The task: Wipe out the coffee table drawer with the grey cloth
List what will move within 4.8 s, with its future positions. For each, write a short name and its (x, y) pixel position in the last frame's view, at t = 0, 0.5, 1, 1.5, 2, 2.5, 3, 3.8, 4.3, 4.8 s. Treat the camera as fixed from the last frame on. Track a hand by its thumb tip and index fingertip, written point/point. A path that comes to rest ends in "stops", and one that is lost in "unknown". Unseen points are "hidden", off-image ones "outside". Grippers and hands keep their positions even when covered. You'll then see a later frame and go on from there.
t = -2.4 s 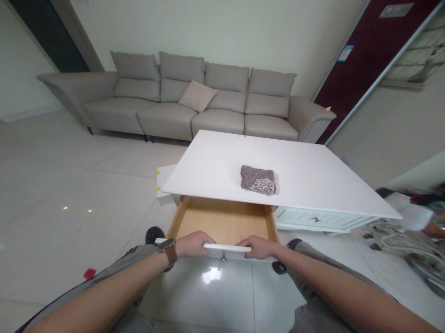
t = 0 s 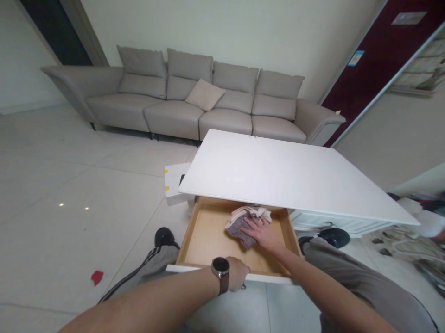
grey patterned cloth: (247, 225) (270, 225) (258, 215) (247, 219) (265, 225) (231, 220) (224, 223) (270, 227) (267, 229) (267, 230)
left hand: (239, 289)/(245, 279) (241, 290)/(247, 280) (243, 289)/(250, 280) (243, 287)/(248, 280) (244, 287)/(247, 281) stops
right hand: (255, 234)/(242, 228) (270, 222)/(268, 216) (248, 212)/(253, 202) (251, 225)/(244, 221) (264, 236)/(257, 221) (219, 233)/(217, 217) (217, 243)/(212, 227) (258, 234)/(260, 221) (256, 238)/(257, 225) (254, 237)/(257, 224)

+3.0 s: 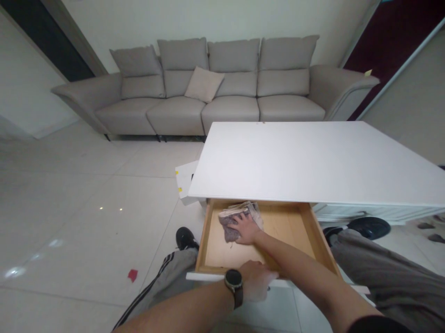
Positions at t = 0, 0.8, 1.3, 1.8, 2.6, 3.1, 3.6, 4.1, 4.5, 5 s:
grey patterned cloth: (239, 221) (289, 222) (287, 224) (286, 225) (284, 231) (279, 223) (273, 223) (229, 218) (251, 216) (288, 219)
wooden drawer with white front: (263, 241) (262, 241) (262, 239) (262, 240) (270, 242) (251, 238) (248, 240) (255, 241) (260, 241) (262, 241)
left hand: (266, 293)/(275, 284) (273, 292)/(276, 283) (272, 289)/(276, 282) (270, 290)/(272, 279) (265, 291)/(271, 283) (266, 280)/(272, 278) (265, 290)/(271, 279) unknown
right hand: (234, 242)/(227, 227) (277, 230)/(278, 216) (275, 234)/(275, 220) (272, 233)/(274, 219) (263, 235)/(267, 220) (265, 233)/(267, 218) (261, 232)/(262, 218) (218, 233)/(218, 219) (246, 230)/(240, 215) (279, 231)/(276, 216)

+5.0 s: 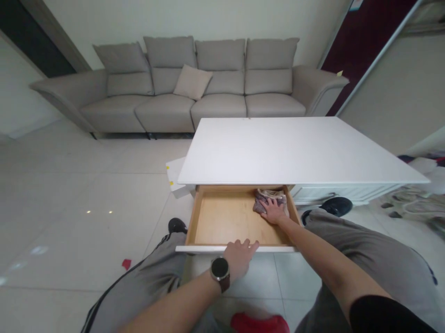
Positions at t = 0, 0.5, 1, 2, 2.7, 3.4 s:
grey patterned cloth: (270, 203) (267, 203) (218, 209) (251, 202) (230, 201) (268, 204)
left hand: (247, 260)/(257, 246) (242, 255)/(244, 250) (214, 256)/(221, 251) (222, 255)/(227, 250) stops
right hand: (261, 214)/(260, 201) (258, 214)/(255, 201) (214, 225)/(208, 211) (241, 214)/(239, 201) (221, 217)/(217, 204) (253, 208)/(258, 199)

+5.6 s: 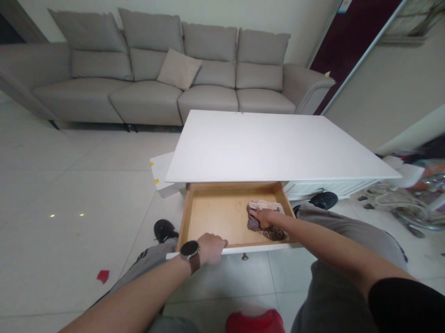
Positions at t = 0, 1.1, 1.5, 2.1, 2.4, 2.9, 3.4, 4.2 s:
grey patterned cloth: (266, 219) (210, 210) (210, 222) (267, 201) (260, 202) (217, 223) (249, 203) (266, 211)
right hand: (263, 230)/(249, 214) (194, 225)/(195, 213) (201, 238)/(195, 231) (257, 202)/(260, 194) (247, 206)/(249, 196) (208, 236)/(204, 231) (242, 213)/(239, 202) (267, 223)/(252, 202)

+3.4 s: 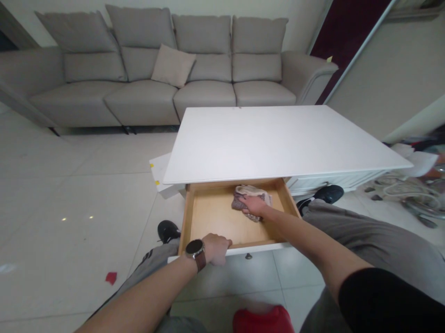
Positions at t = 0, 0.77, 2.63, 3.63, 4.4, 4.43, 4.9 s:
grey patterned cloth: (251, 201) (269, 208) (274, 216) (264, 199) (210, 205) (211, 205) (217, 211)
right hand: (245, 211)/(241, 200) (270, 220)/(254, 199) (274, 228)/(260, 208) (249, 197)/(255, 187) (195, 205)/(201, 196) (193, 205)/(199, 196) (212, 227)/(206, 212)

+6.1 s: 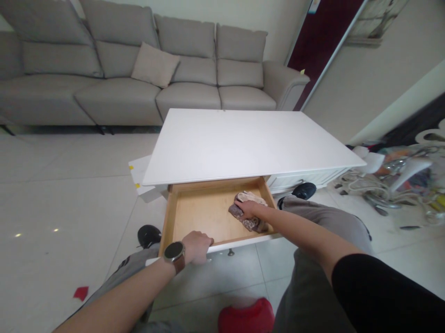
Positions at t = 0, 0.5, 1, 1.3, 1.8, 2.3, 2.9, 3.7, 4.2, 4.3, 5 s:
grey patterned cloth: (249, 211) (227, 206) (193, 215) (199, 205) (247, 194) (241, 195) (195, 200) (249, 194) (244, 195) (243, 195) (203, 199)
right hand: (241, 221)/(234, 203) (221, 222)/(210, 211) (187, 233)/(175, 226) (191, 221)/(187, 207) (236, 200)/(238, 189) (232, 203)/(231, 192) (182, 208)/(181, 199) (244, 198)/(244, 189) unknown

